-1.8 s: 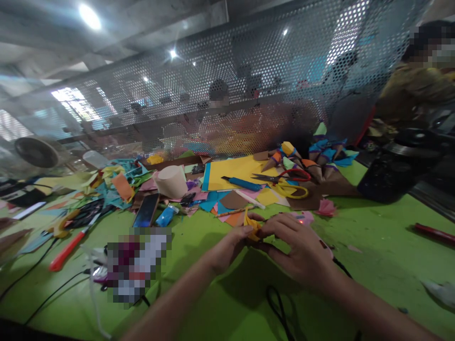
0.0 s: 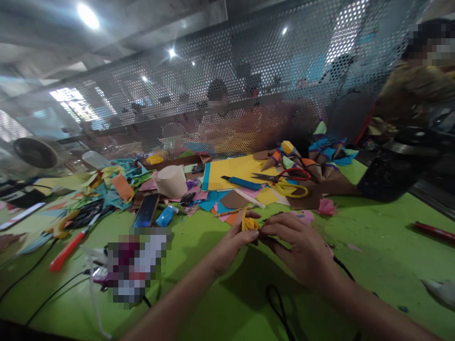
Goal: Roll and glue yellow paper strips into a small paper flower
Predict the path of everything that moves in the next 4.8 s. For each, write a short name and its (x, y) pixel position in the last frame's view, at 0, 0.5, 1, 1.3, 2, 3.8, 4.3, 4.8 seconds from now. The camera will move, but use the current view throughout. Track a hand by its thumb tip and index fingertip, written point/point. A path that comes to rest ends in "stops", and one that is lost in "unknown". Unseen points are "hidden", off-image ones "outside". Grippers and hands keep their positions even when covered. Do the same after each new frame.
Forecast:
yellow rolled paper flower: (250, 224) (249, 224) (247, 221) (248, 222) (251, 225) (241, 212) (223, 214) (232, 216)
left hand: (257, 232)/(258, 218) (256, 236)/(258, 219) (254, 232)/(257, 215) (254, 231)/(258, 216) (256, 234)/(259, 217) (249, 225)/(241, 201) (223, 216)/(236, 200) (237, 230)/(246, 207)
right hand: (265, 233)/(259, 236) (268, 232)/(261, 232) (266, 233)/(260, 234) (266, 234)/(260, 232) (262, 239)/(262, 241) (155, 278)/(139, 284) (251, 220)/(248, 217) (256, 234)/(240, 227)

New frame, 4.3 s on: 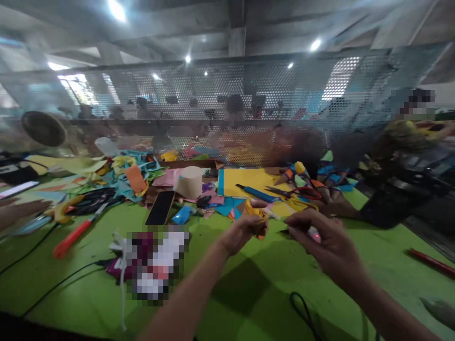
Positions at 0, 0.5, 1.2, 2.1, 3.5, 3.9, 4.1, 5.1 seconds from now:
yellow rolled paper flower: (257, 219) (267, 222) (266, 225) stops
left hand: (262, 220)/(267, 207) (273, 235)/(276, 215) (277, 241)/(275, 215) (279, 245)/(275, 213) (278, 245)/(277, 217) (281, 250)/(278, 219) (281, 250)/(277, 218) (280, 246)/(274, 212)
right hand: (291, 226)/(287, 224) (290, 241)/(278, 232) (291, 247)/(279, 238) (293, 242)/(278, 227) (294, 242)/(281, 232) (292, 245)/(276, 232) (295, 243)/(279, 230) (293, 240)/(279, 227)

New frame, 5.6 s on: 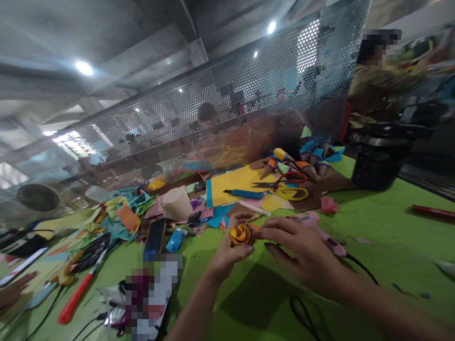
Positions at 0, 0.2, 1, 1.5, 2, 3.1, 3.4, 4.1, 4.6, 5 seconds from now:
yellow rolled paper flower: (242, 234) (242, 232) (246, 231) (250, 232) (248, 232) (252, 234) (253, 236) (253, 234) (252, 233) (249, 232)
left hand: (255, 250)/(248, 213) (253, 248)/(246, 214) (257, 245)/(255, 218) (259, 245)/(259, 219) (260, 250)/(258, 219) (266, 252)/(258, 220) (271, 254)/(261, 221) (269, 245)/(261, 222) (262, 245)/(258, 222) (257, 244)/(254, 219)
right hand: (272, 243)/(254, 236) (271, 244)/(253, 239) (268, 243)/(256, 242) (269, 239)/(264, 246) (268, 239)/(263, 243) (270, 242)/(260, 247) (272, 244)/(260, 249) (272, 243)/(265, 250) (268, 244)/(264, 244) (267, 238)/(262, 237)

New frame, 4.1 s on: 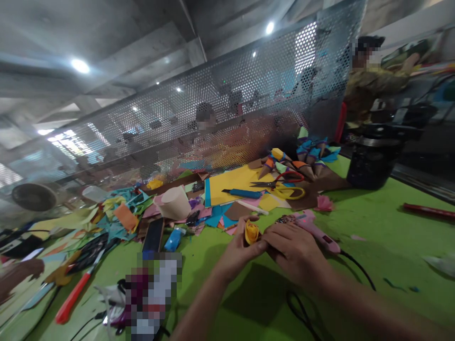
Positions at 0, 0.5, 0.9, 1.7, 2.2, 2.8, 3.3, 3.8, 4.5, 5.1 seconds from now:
yellow rolled paper flower: (251, 232) (250, 231) (247, 231) (248, 232) (257, 251) (259, 245) (260, 250) (261, 242) (260, 238) (259, 242)
left hand: (267, 242)/(258, 221) (259, 242)/(256, 221) (255, 242)/(252, 218) (259, 242)/(253, 218) (264, 265)/(267, 255) (261, 237)/(265, 237) (262, 242)/(274, 233) (257, 231)/(268, 225) (265, 240)/(269, 228) (268, 253)/(266, 243)
right hand: (269, 240)/(263, 247) (265, 242)/(261, 242) (264, 236)/(259, 235) (266, 239)/(257, 241) (262, 247)/(247, 230) (266, 237)/(252, 225) (267, 241)/(256, 234) (267, 241)/(253, 228) (264, 243)/(253, 233) (263, 242)/(256, 241)

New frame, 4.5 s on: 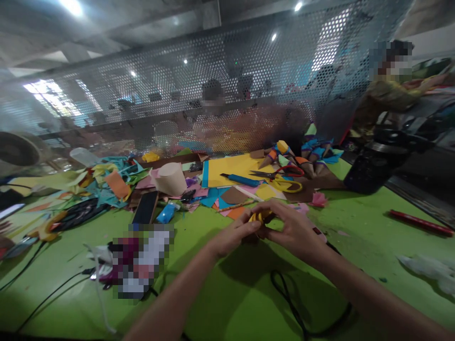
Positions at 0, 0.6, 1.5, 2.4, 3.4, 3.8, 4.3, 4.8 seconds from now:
left hand: (262, 223)/(264, 214) (261, 235)/(260, 226) (261, 230)/(258, 232) (270, 245)/(268, 226) (259, 228)/(265, 218) (257, 226)/(263, 218) (258, 224)/(261, 220) (257, 218)/(260, 221)
right hand: (259, 226)/(252, 215) (260, 224)/(253, 222) (263, 222)/(257, 223) (257, 222)/(256, 228) (263, 218)/(257, 214) (265, 217)/(253, 214) (267, 217)/(255, 216) (268, 218)/(256, 218)

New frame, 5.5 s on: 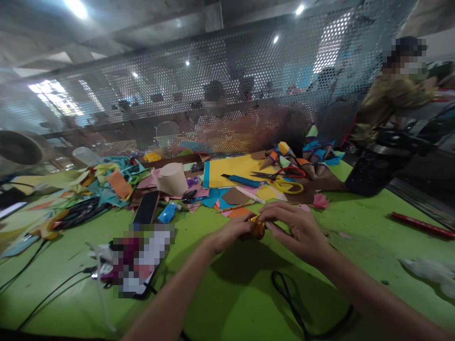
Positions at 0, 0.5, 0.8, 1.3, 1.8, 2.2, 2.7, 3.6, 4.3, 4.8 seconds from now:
yellow rolled paper flower: (257, 226) (258, 227) (257, 231) (255, 229) (257, 227) (256, 227) (256, 227) (249, 207) (248, 202) (250, 203)
left hand: (257, 227)/(263, 223) (265, 233)/(262, 235) (266, 234)/(261, 237) (263, 233)/(260, 235) (265, 230)/(256, 235) (267, 230)/(259, 233) (267, 228)/(265, 231) (246, 208)/(252, 204) (245, 206)/(251, 198) (245, 207)/(250, 197)
right hand: (269, 221)/(260, 224) (265, 224)/(264, 228) (265, 226)/(258, 227) (263, 226)/(262, 231) (262, 221)/(260, 226) (262, 223)/(261, 227) (263, 222)/(261, 226) (263, 215)/(263, 212) (260, 220)/(250, 215) (259, 222)/(249, 218)

